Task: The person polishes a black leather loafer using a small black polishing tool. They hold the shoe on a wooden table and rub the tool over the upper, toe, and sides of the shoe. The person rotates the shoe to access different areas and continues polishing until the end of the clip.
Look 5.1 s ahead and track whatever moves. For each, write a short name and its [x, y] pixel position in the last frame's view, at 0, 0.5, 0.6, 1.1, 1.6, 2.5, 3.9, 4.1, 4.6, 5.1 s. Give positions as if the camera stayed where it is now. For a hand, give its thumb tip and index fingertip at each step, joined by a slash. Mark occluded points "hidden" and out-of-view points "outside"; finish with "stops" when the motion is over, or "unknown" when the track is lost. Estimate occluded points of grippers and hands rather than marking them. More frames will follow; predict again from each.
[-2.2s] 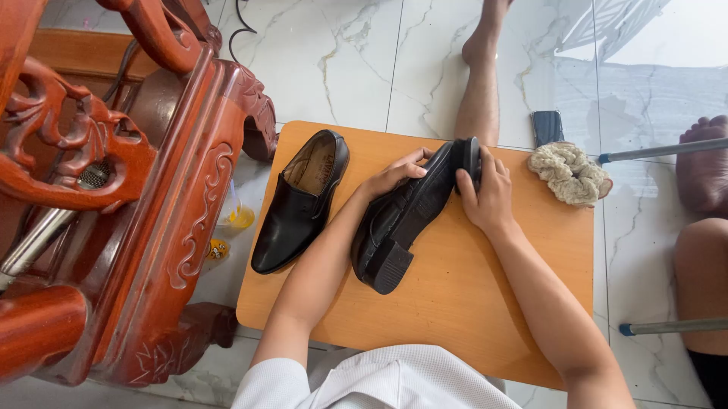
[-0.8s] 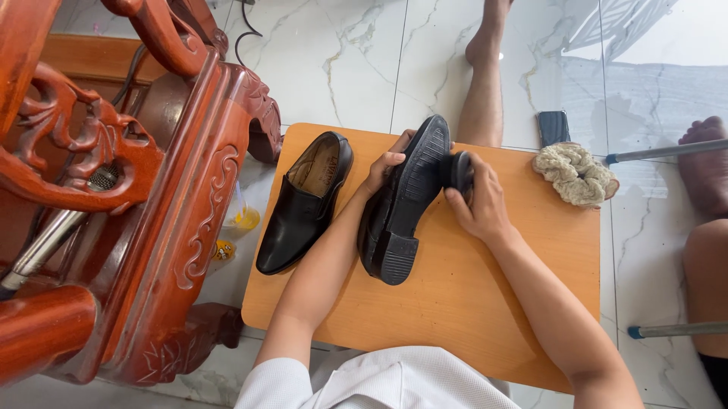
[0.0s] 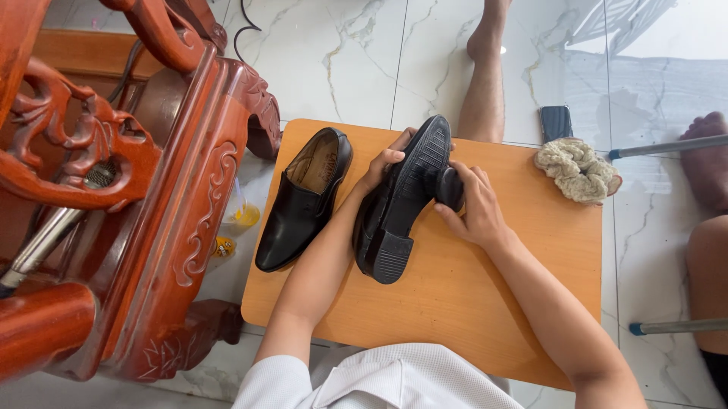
black leather loafer: [402, 202] [401, 207] [400, 209] [399, 208] [402, 215] [401, 218] [401, 213] [412, 201] [413, 209] [405, 219]
small black polishing tool: [447, 187] [459, 165] [457, 171] [453, 166] [470, 164] [461, 160] [462, 165] [462, 166] [459, 174] [453, 175]
left hand: [405, 152]/[434, 137] [404, 156]/[426, 141] [400, 158]/[420, 139] [399, 161]/[417, 141] [404, 165]/[427, 146] [412, 168]/[431, 152] [405, 162]/[429, 140] [397, 157]/[416, 119] [413, 164]/[418, 136] [418, 157]/[431, 134]
right hand: [432, 207]/[453, 159] [448, 183]/[467, 144] [447, 190]/[467, 149] [445, 186]/[464, 144] [457, 179]/[483, 138] [458, 175]/[471, 137] [454, 182]/[470, 147] [462, 181]/[471, 147] [461, 193]/[470, 156] [443, 194]/[464, 151]

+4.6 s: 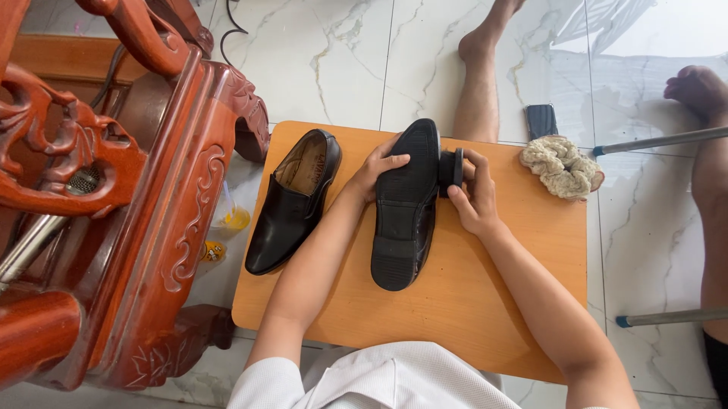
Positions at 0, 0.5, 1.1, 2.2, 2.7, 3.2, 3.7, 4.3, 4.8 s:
black leather loafer: [406, 204] [398, 215] [386, 220] stops
small black polishing tool: [452, 169] [445, 170] [428, 184] [430, 177] [437, 169] [427, 175] [435, 167] [427, 173] [432, 170]
left hand: [405, 159]/[411, 131] [410, 153]/[423, 129] [408, 163]/[431, 134] [412, 166]/[433, 143] [405, 164]/[429, 146] [404, 162]/[427, 142] stops
right hand: [453, 188]/[462, 152] [435, 190]/[456, 147] [419, 197]/[434, 159] [417, 194]/[441, 154] [427, 185]/[449, 148] [421, 194]/[439, 152] [426, 184]/[446, 143] [419, 193]/[437, 149] [424, 186]/[444, 147]

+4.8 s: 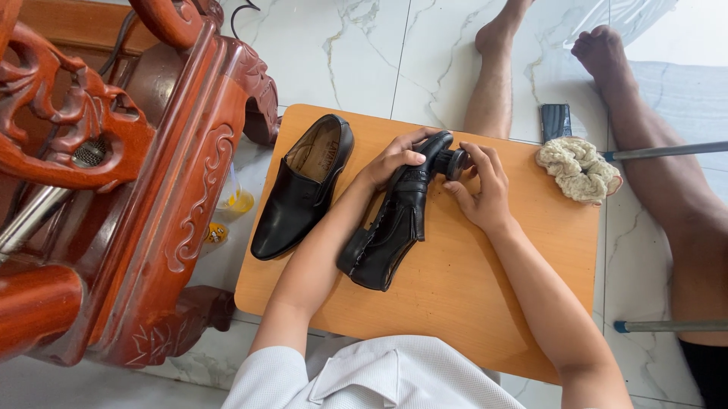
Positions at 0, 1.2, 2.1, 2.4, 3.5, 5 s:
small black polishing tool: [452, 164] [437, 178] [442, 178] [440, 180] [447, 166] [446, 175]
right hand: [442, 180]/[466, 141] [428, 198]/[448, 154] [431, 194]/[452, 151] [428, 198]/[449, 155] [437, 184]/[462, 144] [435, 192]/[458, 149]

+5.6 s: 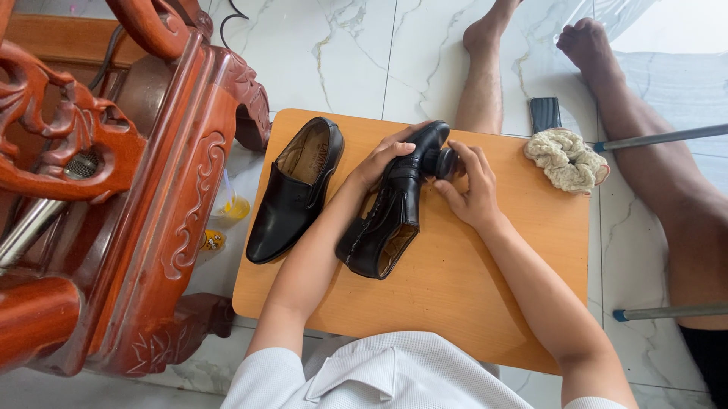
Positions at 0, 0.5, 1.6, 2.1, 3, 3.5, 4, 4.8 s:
small black polishing tool: [440, 164] [437, 164] [448, 150] [444, 154] [443, 157] [446, 156] [439, 163] [455, 149]
left hand: [413, 148]/[436, 124] [413, 147]/[432, 132] [414, 150]/[437, 131] [412, 147]/[434, 129] [415, 149]/[427, 145] [415, 148]/[431, 143] [411, 151]/[426, 144] [407, 165]/[429, 143]
right hand: [431, 182]/[452, 141] [430, 179]/[447, 137] [439, 166]/[464, 131] [431, 172]/[459, 135] [432, 175]/[459, 136] [436, 175]/[460, 143] [432, 179]/[451, 146] [446, 165]/[468, 133]

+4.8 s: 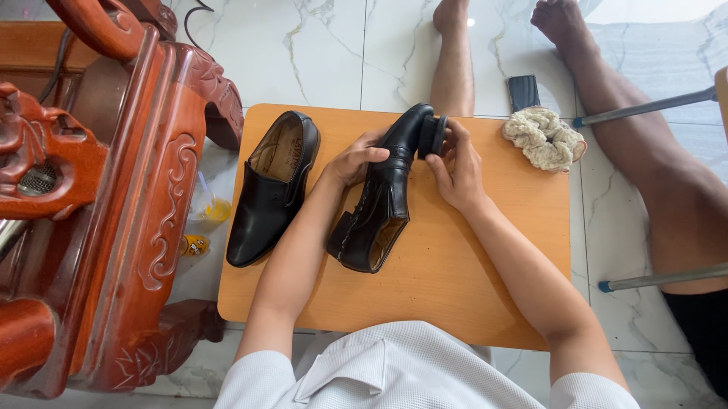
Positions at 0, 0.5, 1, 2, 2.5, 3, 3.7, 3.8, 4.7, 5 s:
black leather loafer: [379, 191] [382, 172] [374, 165] [382, 166] [379, 173] [375, 183] stops
small black polishing tool: [432, 136] [425, 147] [413, 160] [426, 151] [428, 147] [423, 163] [422, 159] [432, 140] stops
left hand: [386, 156]/[407, 131] [383, 144]/[396, 110] [375, 131]/[391, 95] [373, 150]/[387, 121] [379, 133]/[396, 103] [377, 147]/[402, 113] [383, 148]/[402, 118] [384, 150]/[404, 120] [390, 146]/[404, 115] [390, 145]/[405, 115]
right hand: [425, 153]/[444, 118] [417, 165]/[438, 127] [406, 179]/[425, 139] [414, 166]/[437, 132] [420, 162]/[441, 131] [412, 186]/[430, 144] [409, 177]/[429, 138] [423, 156]/[445, 125] [417, 165]/[436, 131] [418, 163]/[439, 131]

